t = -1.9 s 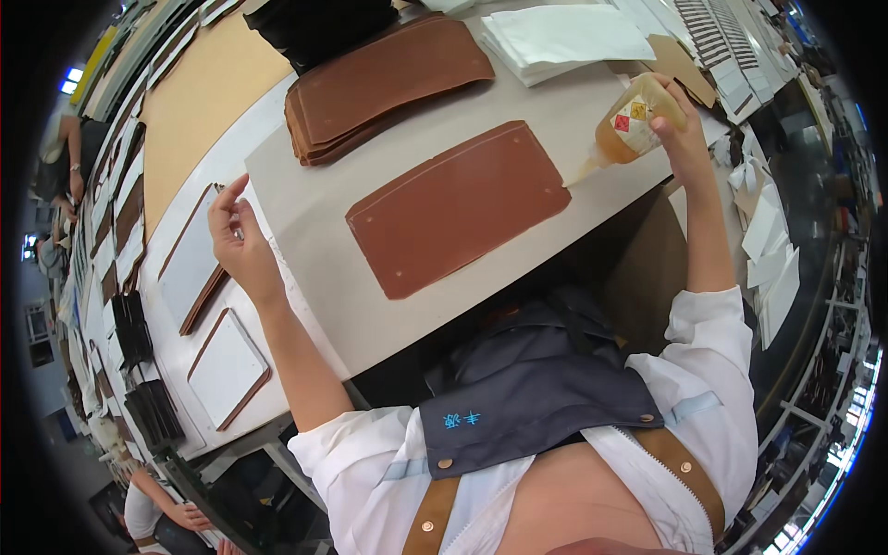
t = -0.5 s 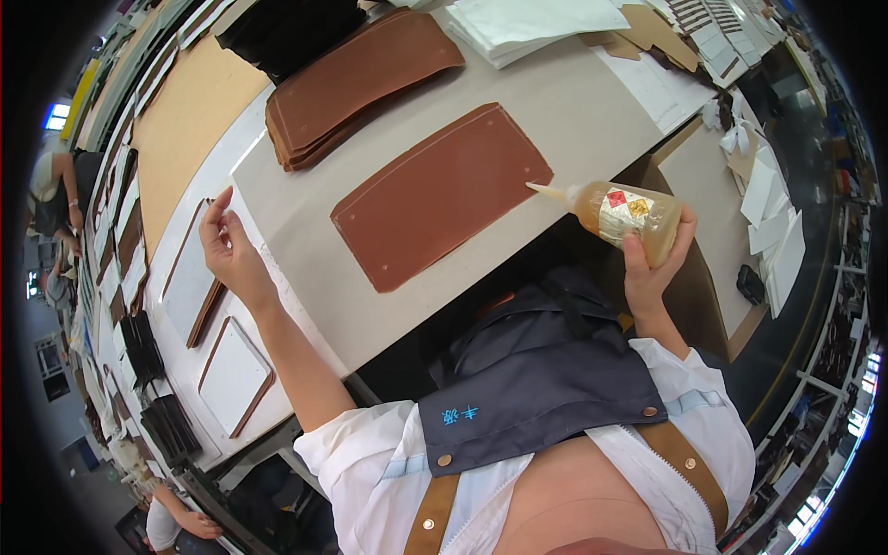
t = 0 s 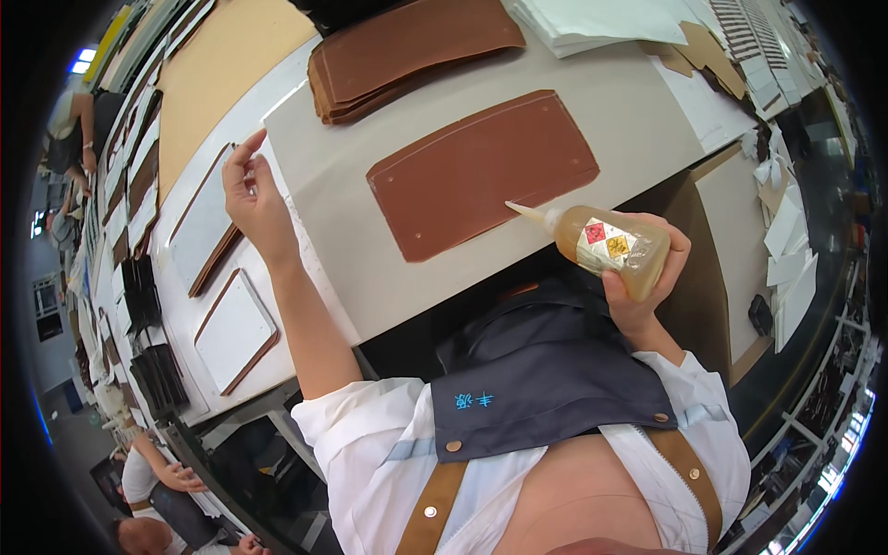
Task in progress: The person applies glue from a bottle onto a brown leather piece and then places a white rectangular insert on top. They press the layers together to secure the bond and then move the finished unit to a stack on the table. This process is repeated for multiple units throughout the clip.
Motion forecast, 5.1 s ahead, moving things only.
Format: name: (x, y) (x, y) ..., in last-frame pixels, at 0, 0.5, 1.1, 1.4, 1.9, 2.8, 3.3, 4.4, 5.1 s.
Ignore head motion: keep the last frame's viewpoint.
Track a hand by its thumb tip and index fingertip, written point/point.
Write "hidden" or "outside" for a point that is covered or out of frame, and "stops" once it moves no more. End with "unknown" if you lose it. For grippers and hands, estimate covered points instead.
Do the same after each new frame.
glue squeeze bottle: (605, 244) (532, 269) (660, 88) (709, 80) (703, 87) stops
white rectangular insert sheet: (608, 17) (608, 17) (608, 17) (608, 17) (600, 8) outside hidden (326, 60) (473, 174)
left hand: (258, 158)/(263, 136) (259, 154)/(261, 133) (259, 157)/(264, 133) (263, 156)/(269, 133) (282, 155)/(289, 135) (525, 35)/(549, 33) outside unknown
right hand: (592, 272)/(651, 228) (514, 307)/(568, 240) (702, 99)/(664, 75) (717, 90)/(697, 63) (573, 34)/(570, 20) outside unknown

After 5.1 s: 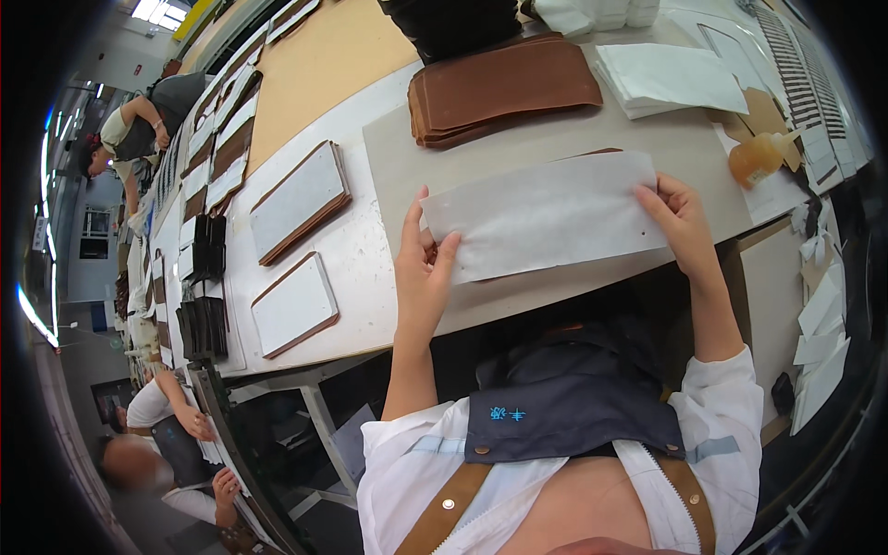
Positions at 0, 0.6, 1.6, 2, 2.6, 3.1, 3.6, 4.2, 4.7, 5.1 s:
left hand: (457, 234)/(425, 193) (479, 243)/(467, 222) (477, 238)/(460, 217) (480, 239)/(461, 218) (474, 242)/(456, 218) (472, 242)/(453, 217) (471, 243)/(452, 217) (466, 248)/(453, 216) stops

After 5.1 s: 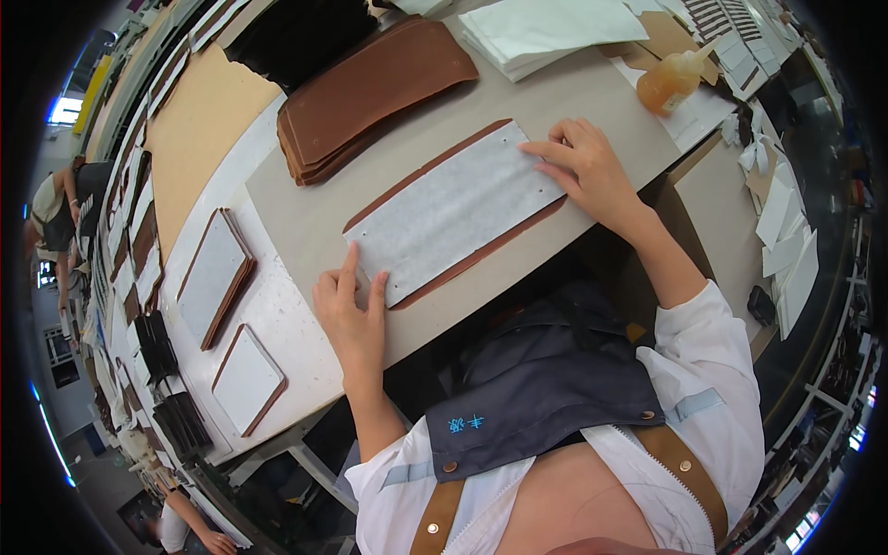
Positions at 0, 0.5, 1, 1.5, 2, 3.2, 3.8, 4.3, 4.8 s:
left hand: (381, 277)/(352, 246) (389, 297)/(382, 271) (379, 300)/(376, 273) (354, 321)/(347, 278) (370, 312)/(358, 267) (429, 272)/(383, 227) (407, 268)/(356, 229) (443, 225)/(426, 177) (349, 223)/(334, 216)
right hand: (548, 167)/(532, 146) (549, 250)/(529, 201) (553, 231)/(550, 173) (445, 324)/(403, 241) (426, 335)/(385, 251) unknown

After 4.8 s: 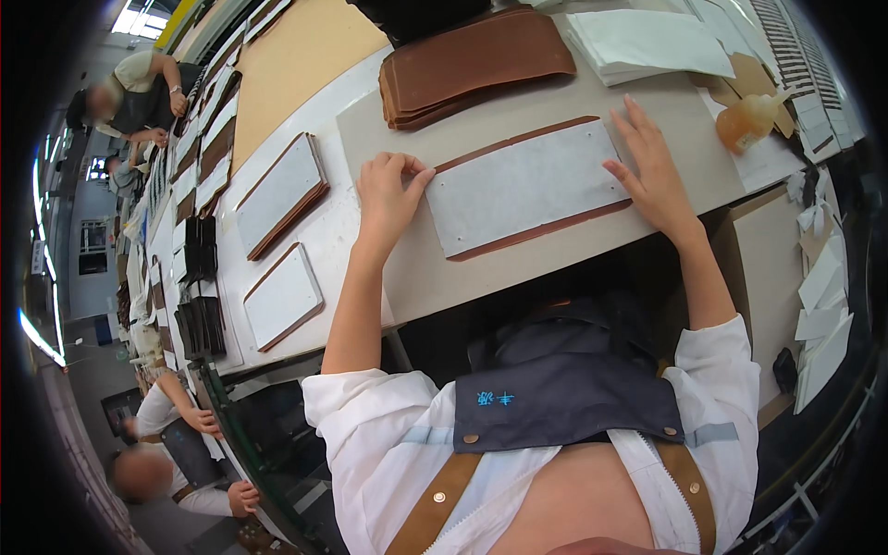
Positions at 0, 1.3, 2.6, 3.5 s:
brown leather piece: (527, 186) (290, 194) (278, 192) hidden
white rectangular insert sheet: (527, 186) (288, 190) (278, 190) (278, 190)
brown leather piece: (477, 60) (477, 60) (485, 52) (534, 173)
left hand: (431, 175)/(418, 165) (242, 214)/(234, 219) (474, 84)/(467, 80) (524, 231)/(522, 220)
right hand: (607, 162)/(619, 114) (614, 164)/(626, 121) (619, 158)/(628, 123) (763, 136)/(735, 107)

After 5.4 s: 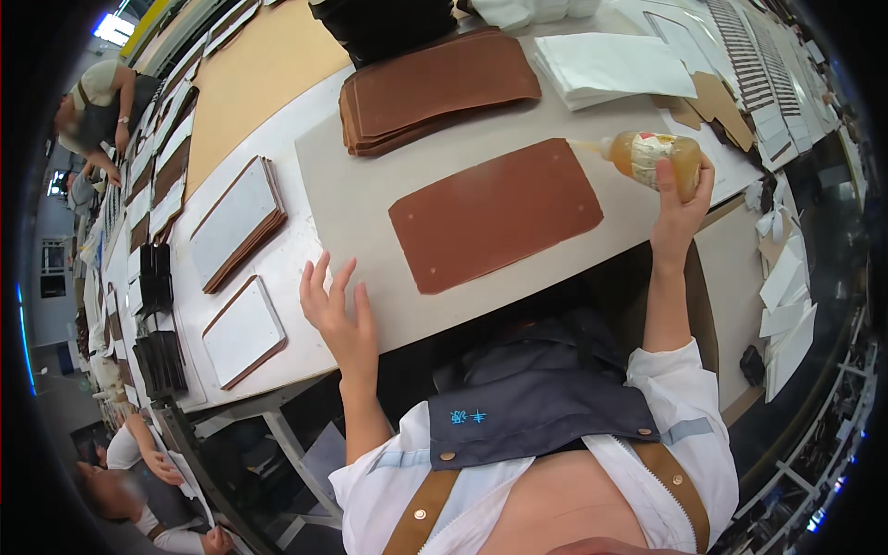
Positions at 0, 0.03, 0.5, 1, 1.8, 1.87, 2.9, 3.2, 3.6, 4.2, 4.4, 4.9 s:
glue squeeze bottle: (652, 160) (652, 160) (648, 161) (643, 166) (572, 184) (564, 186) (416, 201) (431, 156) (431, 164) (471, 204) (577, 108) (647, 96)
right hand: (660, 158)/(680, 148) (661, 157)/(681, 148) (658, 160)/(681, 148) (649, 164)/(678, 151) (567, 195)/(616, 155) (557, 198)/(607, 155) (437, 218)/(461, 139) (449, 157)/(457, 99) (450, 164)/(454, 109) (514, 185)/(487, 149) (633, 85)/(561, 80) (671, 84)/(659, 68)

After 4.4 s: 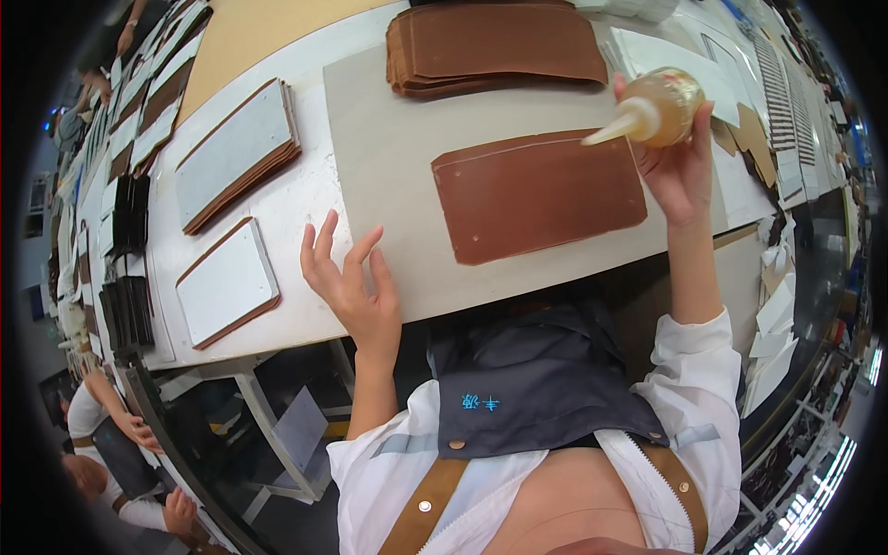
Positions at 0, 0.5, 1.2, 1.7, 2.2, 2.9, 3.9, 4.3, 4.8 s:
glue squeeze bottle: (658, 108) (709, 116) (703, 123) (716, 167) (723, 230) (698, 274) (602, 301) (555, 301) (743, 165)
right hand: (714, 106)/(639, 76) (734, 113)/(720, 93) (717, 116)/(711, 94) (732, 163)/(723, 133) (749, 240)/(740, 216) (695, 284)/(732, 275) (572, 331)/(650, 287) (550, 344)/(613, 263) (743, 169)/(725, 144)

